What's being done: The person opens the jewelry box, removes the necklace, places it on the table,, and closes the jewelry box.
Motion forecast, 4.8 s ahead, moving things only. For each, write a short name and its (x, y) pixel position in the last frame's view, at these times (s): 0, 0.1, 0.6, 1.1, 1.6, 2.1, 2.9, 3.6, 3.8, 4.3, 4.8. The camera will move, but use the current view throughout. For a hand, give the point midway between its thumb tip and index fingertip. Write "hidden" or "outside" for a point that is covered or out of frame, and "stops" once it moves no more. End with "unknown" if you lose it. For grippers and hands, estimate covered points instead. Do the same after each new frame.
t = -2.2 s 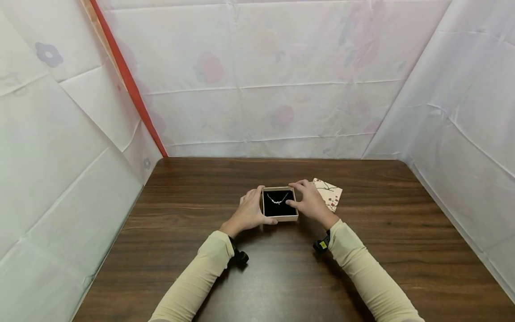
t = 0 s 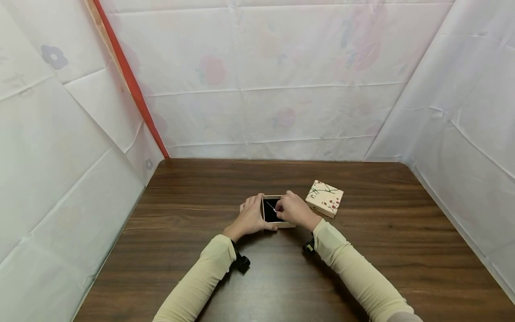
thin silver necklace: (275, 210) (275, 210) (274, 211) (273, 211) (271, 215) (271, 220) stops
left hand: (265, 211) (265, 211) (263, 211) (263, 211) (261, 209) (260, 209) (257, 207) (255, 200) stops
right hand: (270, 213) (269, 213) (268, 213) (268, 214) (266, 219) (266, 225) stops

